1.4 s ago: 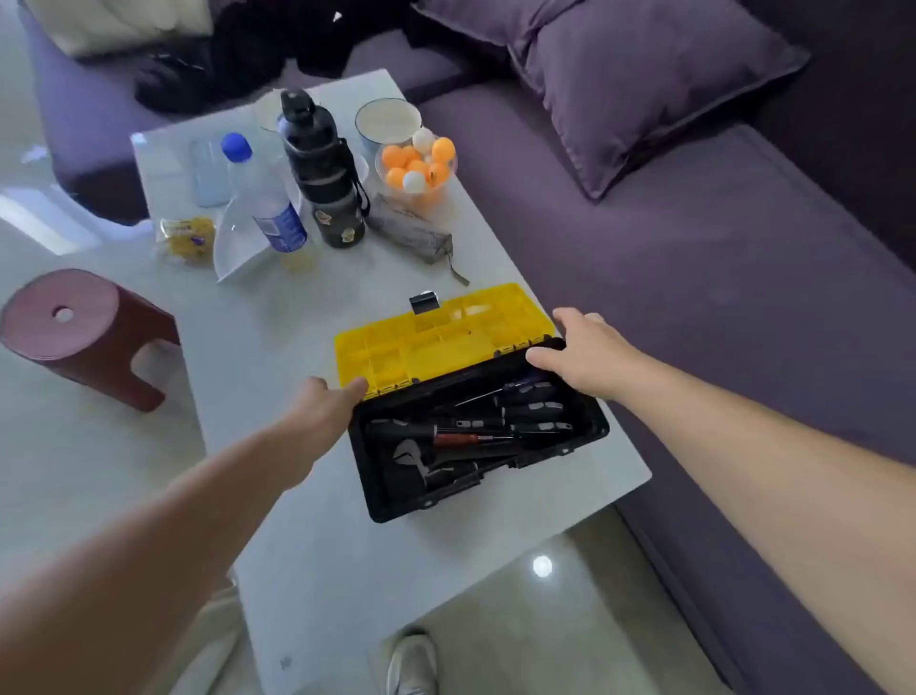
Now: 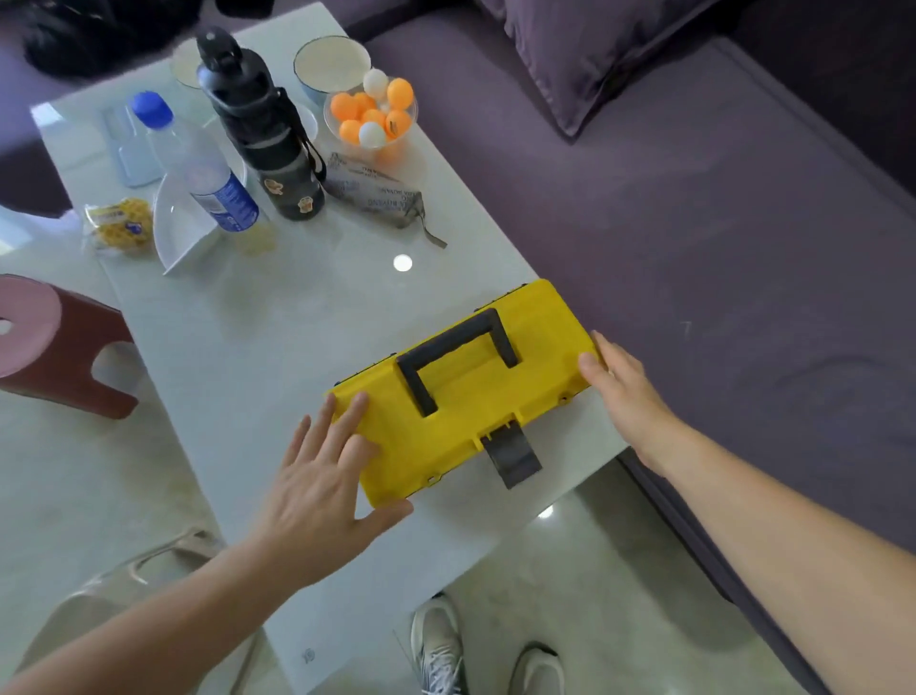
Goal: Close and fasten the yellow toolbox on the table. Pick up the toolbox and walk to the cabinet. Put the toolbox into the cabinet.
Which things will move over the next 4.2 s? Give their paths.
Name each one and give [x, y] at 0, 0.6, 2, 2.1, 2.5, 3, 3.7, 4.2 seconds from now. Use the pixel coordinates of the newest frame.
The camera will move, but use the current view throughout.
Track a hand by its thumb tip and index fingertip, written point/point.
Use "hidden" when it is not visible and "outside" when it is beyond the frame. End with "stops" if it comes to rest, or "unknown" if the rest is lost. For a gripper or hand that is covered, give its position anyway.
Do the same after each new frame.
yellow and black toolbox: [465, 390] [483, 396] [559, 473] [700, 554] hidden hidden hidden hidden
left hand: [412, 498]/[372, 463] [450, 469]/[399, 336] [645, 451]/[613, 440] outside/[835, 535] unknown
right hand: [585, 348]/[595, 326] [506, 405]/[514, 445] [609, 432]/[645, 366] [754, 494]/[813, 390] unknown

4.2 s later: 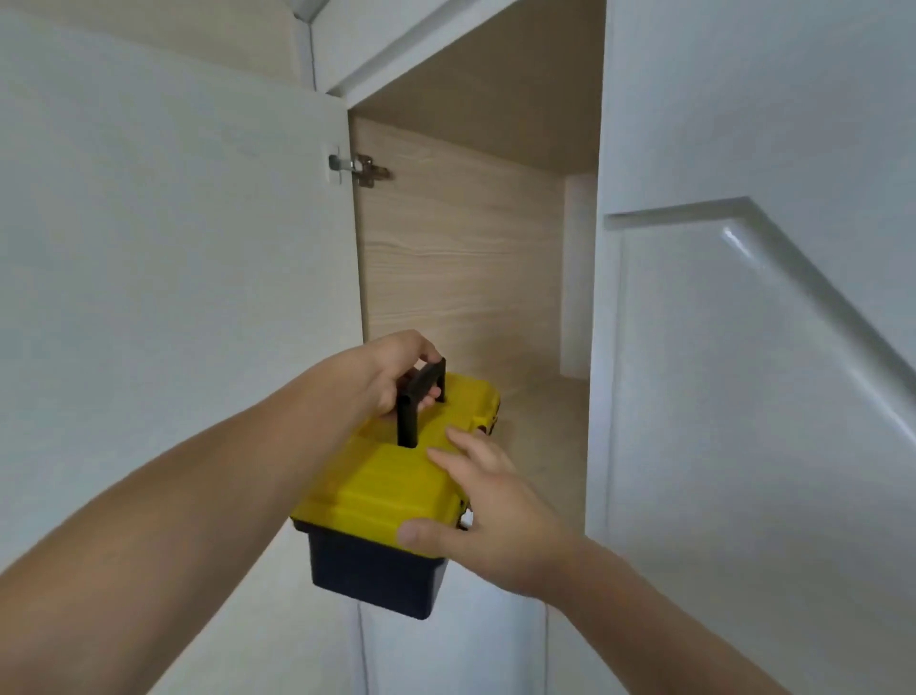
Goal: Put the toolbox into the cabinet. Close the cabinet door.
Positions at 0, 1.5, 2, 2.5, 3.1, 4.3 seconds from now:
yellow and black toolbox: [398, 487] [521, 445] [559, 427] [562, 408] hidden [452, 486]
white cabinet door: [172, 308] [172, 308] [172, 308] [172, 308] [87, 285] [21, 151]
left hand: [444, 367]/[441, 389] [454, 451]/[471, 409] [499, 421]/[516, 388] [425, 418]/[433, 376] outside [315, 506]/[284, 416]
right hand: [403, 527]/[428, 433] [464, 447]/[478, 407] [515, 417]/[526, 389] [495, 410]/[506, 375] [113, 375]/[95, 319] [147, 343]/[90, 279]

